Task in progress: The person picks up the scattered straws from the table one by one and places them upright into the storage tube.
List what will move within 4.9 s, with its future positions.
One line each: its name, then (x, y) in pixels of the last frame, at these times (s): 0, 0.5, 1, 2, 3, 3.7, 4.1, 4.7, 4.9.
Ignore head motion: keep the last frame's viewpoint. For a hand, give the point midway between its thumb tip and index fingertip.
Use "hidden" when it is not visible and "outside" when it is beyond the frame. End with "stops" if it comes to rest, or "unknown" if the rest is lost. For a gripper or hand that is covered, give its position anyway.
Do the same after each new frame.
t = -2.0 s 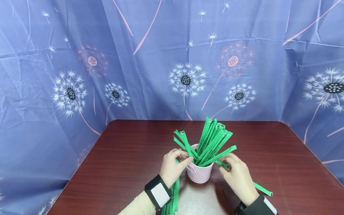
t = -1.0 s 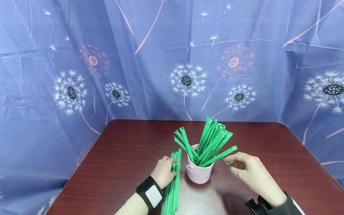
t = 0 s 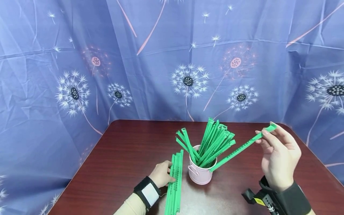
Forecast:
green wrapped straw: (243, 148) (232, 149) (215, 155) (217, 155) (217, 155) (217, 155) (217, 155) hidden hidden
green wrapped straw: (170, 185) (168, 170) (162, 148) (173, 145) (188, 152) (188, 152) (188, 152) hidden hidden
green wrapped straw: (180, 182) (180, 182) (180, 182) (180, 182) (180, 182) (186, 182) (183, 179) (191, 168) (211, 152)
left hand: (176, 172) (174, 158) (166, 139) (173, 141) (195, 157) (191, 156) (185, 162) (187, 184) (187, 187)
right hand: (270, 126) (260, 131) (229, 144) (233, 152) (180, 199) (180, 209) (180, 204) (192, 165) (208, 148)

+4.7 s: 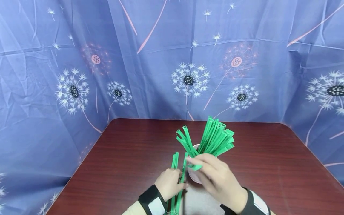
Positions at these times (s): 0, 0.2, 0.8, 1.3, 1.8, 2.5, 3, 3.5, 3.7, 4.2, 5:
green wrapped straw: (193, 167) (213, 151) (216, 143) (209, 149) (207, 151) stops
green wrapped straw: (182, 181) (182, 181) (183, 183) (182, 183) (178, 156) (167, 138) (185, 148) (191, 152) (192, 152) (190, 150) (190, 150)
left hand: (186, 183) (186, 186) (182, 187) (182, 185) (180, 162) (178, 145) (192, 158) (196, 162) (197, 164) (186, 162) (173, 173)
right hand: (192, 164) (209, 147) (213, 142) (207, 151) (205, 153) (206, 154) stops

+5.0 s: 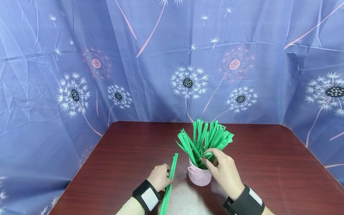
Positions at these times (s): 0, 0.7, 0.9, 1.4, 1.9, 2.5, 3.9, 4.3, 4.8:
green wrapped straw: (206, 155) (204, 158) (200, 159) hidden hidden hidden hidden hidden hidden
green wrapped straw: (168, 185) (166, 184) (166, 180) (168, 160) (195, 166) (220, 153) (216, 152) (216, 151) hidden
green wrapped straw: (170, 186) (170, 186) (170, 186) (170, 186) (170, 186) (170, 186) (167, 157) (187, 152) (203, 160)
left hand: (172, 175) (171, 175) (172, 170) (177, 153) (199, 173) (190, 180) (170, 165) (187, 169) (197, 174)
right hand: (205, 157) (205, 161) (201, 164) (193, 163) (205, 160) (236, 144) (220, 150) (210, 157) (222, 155)

